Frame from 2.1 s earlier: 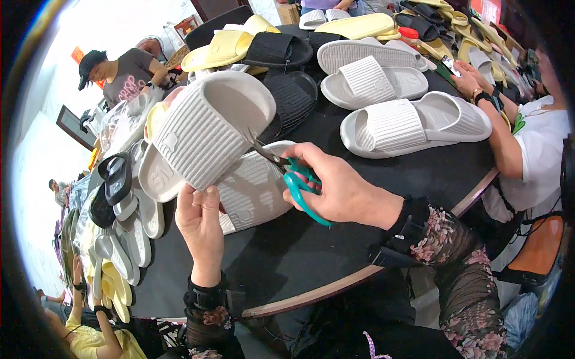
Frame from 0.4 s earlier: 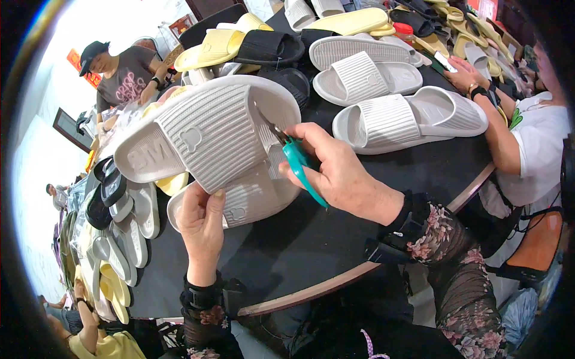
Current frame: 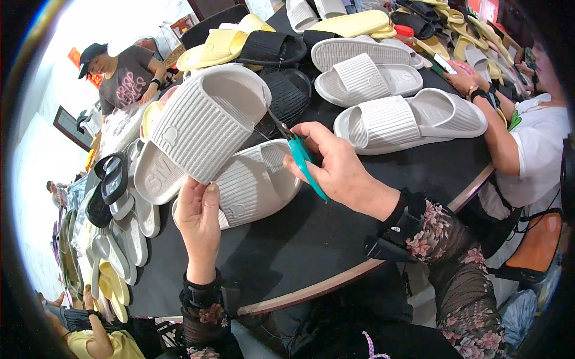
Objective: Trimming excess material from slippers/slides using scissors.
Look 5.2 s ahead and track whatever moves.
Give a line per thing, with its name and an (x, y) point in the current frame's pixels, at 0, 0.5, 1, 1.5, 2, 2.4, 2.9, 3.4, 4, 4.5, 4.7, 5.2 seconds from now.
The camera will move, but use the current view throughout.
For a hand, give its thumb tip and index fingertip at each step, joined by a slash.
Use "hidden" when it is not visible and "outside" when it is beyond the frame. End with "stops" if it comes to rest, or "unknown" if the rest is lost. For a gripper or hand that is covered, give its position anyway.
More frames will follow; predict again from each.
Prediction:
teal-handled scissors: (297, 151) (293, 157) (289, 163) (286, 161) (309, 130) (308, 126) (304, 135) (298, 145) (290, 157) (296, 167) (293, 167) (295, 158)
pair of light grey ribbed slides: (220, 153) (219, 152) (213, 156) (212, 154) (231, 156) (231, 152) (209, 78) (391, 66) (373, 77) stops
pair of light grey ribbed slides: hidden hidden hidden hidden hidden hidden hidden hidden (169, 88) (169, 88) (167, 91) (161, 100)
left hand: (210, 187)/(203, 167) (213, 188)/(202, 165) (214, 190)/(209, 170) (214, 191)/(207, 170) (223, 185)/(213, 161) (224, 166)/(218, 141) (193, 77)/(188, 57) (384, 46)/(362, 31) (175, 141)/(173, 131) (161, 149)/(161, 143) (175, 120)/(177, 121) (160, 127)/(165, 127)
right hand: (288, 161)/(294, 133) (283, 172)/(290, 141) (282, 178)/(285, 145) (282, 177)/(283, 145) (295, 133)/(297, 127) (296, 126)/(297, 119) (291, 131)/(291, 137) (286, 166)/(274, 152) (281, 166)/(283, 168) (287, 176)/(288, 173) (287, 178)/(287, 173) (289, 168)/(288, 162)

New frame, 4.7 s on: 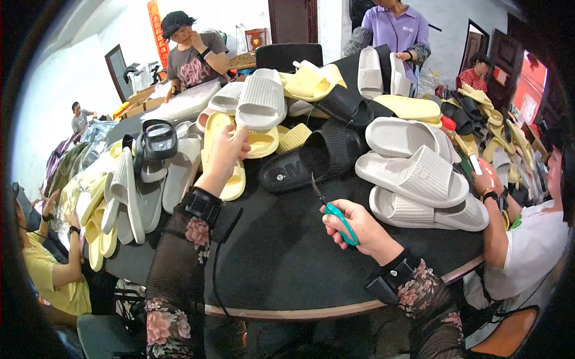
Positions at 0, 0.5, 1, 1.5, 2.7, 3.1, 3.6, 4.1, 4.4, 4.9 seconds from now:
teal-handled scissors: (331, 211) (336, 204) (364, 191) (367, 191) (358, 195) (358, 196) (357, 197) (356, 200) (354, 201) (361, 196)
pair of light grey ribbed slides: (251, 100) (242, 104) (242, 167) (249, 201) (236, 188) (240, 187) (250, 196) (248, 195) (256, 212) (273, 228)
left hand: (244, 127)/(242, 129) (228, 126)/(231, 128) (201, 215)/(211, 198) (246, 257)/(251, 242) (240, 177)/(227, 158) (243, 173)/(236, 164) (264, 189)/(271, 169) (270, 194)/(261, 181) (268, 201)/(264, 196) (293, 214)/(280, 197)
right hand: (324, 217)/(322, 213) (330, 211)/(328, 205) (358, 189)/(353, 182) (360, 187)/(355, 180) (353, 192)/(348, 184) (353, 192)/(348, 184) (351, 194)/(346, 186) (348, 197)/(345, 186) (347, 198)/(344, 187) (354, 192)/(351, 182)

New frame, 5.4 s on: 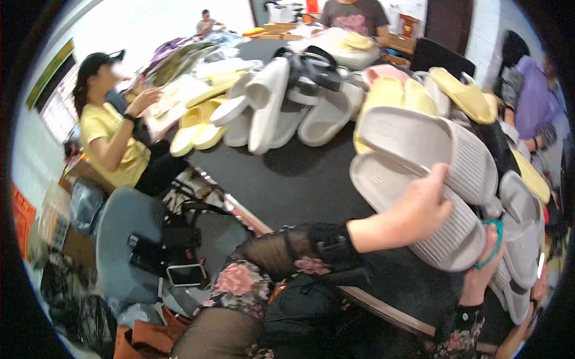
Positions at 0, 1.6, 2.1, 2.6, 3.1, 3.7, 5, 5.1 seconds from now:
teal-handled scissors: (491, 235) (456, 230) (457, 231) (448, 233) (447, 232) (448, 234) (454, 233) (453, 233)
pair of light grey ribbed slides: (427, 184) (416, 191) (420, 188) (418, 156) (415, 153) (420, 163) (424, 170) (423, 169)
left hand: (445, 199)/(445, 170) (422, 190)/(419, 175) (422, 199)/(416, 167) (413, 179)/(399, 139) (410, 171)/(394, 135) (413, 182)/(405, 141) (415, 195)/(412, 152) (414, 196)/(411, 154)
right hand: (495, 229)/(492, 219) (447, 233)/(461, 217) (445, 234)/(459, 218) (438, 240)/(453, 220) (438, 241)/(453, 224) (438, 241)/(452, 223) (444, 237)/(460, 220) (444, 237)/(460, 220)

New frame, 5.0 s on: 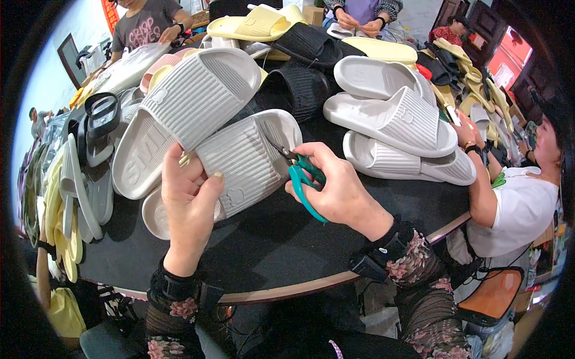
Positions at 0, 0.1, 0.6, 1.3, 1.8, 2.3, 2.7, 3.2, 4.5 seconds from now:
teal-handled scissors: (299, 172) (299, 172) (301, 171) (310, 156) (305, 161) (309, 161) (312, 161) (316, 159) (341, 157)
pair of light grey ribbed slides: (208, 142) (208, 141) (212, 140) (224, 139) (223, 140) (228, 139) (232, 138) (235, 134) (215, 144)
left hand: (215, 175)/(185, 136) (217, 177)/(186, 137) (219, 181)/(188, 139) (225, 187)/(204, 141) (229, 191)/(208, 139) (232, 195)/(212, 140) (235, 198)/(218, 144) (233, 201)/(221, 150) (245, 194)/(242, 149)
right hand: (289, 186)/(299, 153) (290, 185)/(299, 153) (291, 184)/(298, 157) (297, 171)/(308, 140) (296, 177)/(305, 143) (299, 175)/(306, 143) (300, 174)/(311, 138) (303, 171)/(317, 136) (328, 162)/(335, 132)

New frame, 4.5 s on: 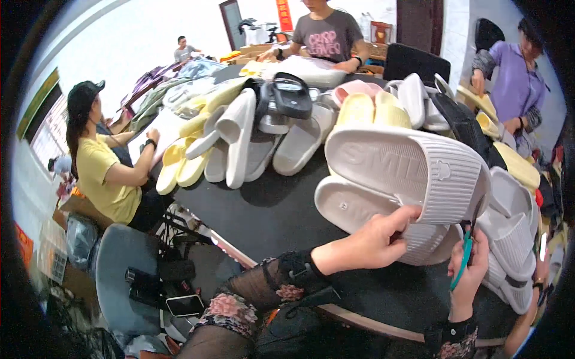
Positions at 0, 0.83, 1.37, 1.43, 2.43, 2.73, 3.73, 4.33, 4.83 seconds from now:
teal-handled scissors: (465, 247) (470, 243) (469, 244) (470, 245) (467, 231) (471, 231) (435, 221) (431, 225) (445, 237)
pair of light grey ribbed slides: (404, 193) (406, 197) (405, 197) (406, 196) (381, 189) (383, 181) (504, 168) stops
left hand: (402, 239)/(421, 209) (405, 233)/(418, 203) (406, 233)/(417, 202) (406, 232)/(417, 201) (378, 226)/(380, 190) (376, 210)/(374, 167) (524, 163)/(529, 137) (467, 170)/(476, 158) (322, 145)/(321, 132)
right hand: (457, 246)/(470, 227) (461, 242)/(471, 226) (461, 246)/(472, 227) (461, 246)/(473, 227) (458, 232)/(470, 216) (468, 224)/(470, 217) (435, 220)/(431, 214) (431, 226)/(430, 220) (441, 236)/(438, 230)

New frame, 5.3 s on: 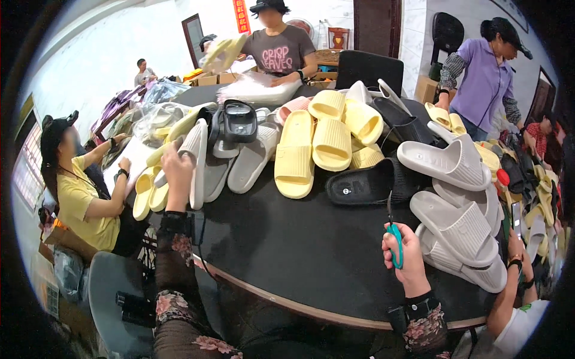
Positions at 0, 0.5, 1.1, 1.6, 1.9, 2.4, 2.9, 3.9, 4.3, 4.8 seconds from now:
teal-handled scissors: (394, 233) (394, 232) (396, 233) (405, 226) (401, 228) (398, 229) (397, 228) (400, 228) (383, 237) (375, 244)
pair of light grey ribbed slides: (191, 160) (192, 160) (189, 122) (295, 195) (292, 193) (285, 182) (312, 195) (337, 210) (329, 187) (332, 185)
left hand: (186, 155)/(179, 141) (183, 150)/(180, 140) (175, 111)/(177, 99) (271, 189)/(287, 171) (276, 195)/(289, 179) (269, 178)/(264, 171) (300, 198)/(305, 188) (340, 230)/(340, 204) (325, 198)/(322, 174) (325, 210)/(316, 181)
right hand: (386, 233)/(386, 227) (386, 231)/(387, 226) (386, 233)/(389, 226) (397, 223)/(398, 218) (393, 226)/(394, 220) (391, 227)/(392, 220) (391, 227)/(392, 221) (392, 229)/(394, 217) (372, 243)/(383, 223) (366, 252)/(379, 230)

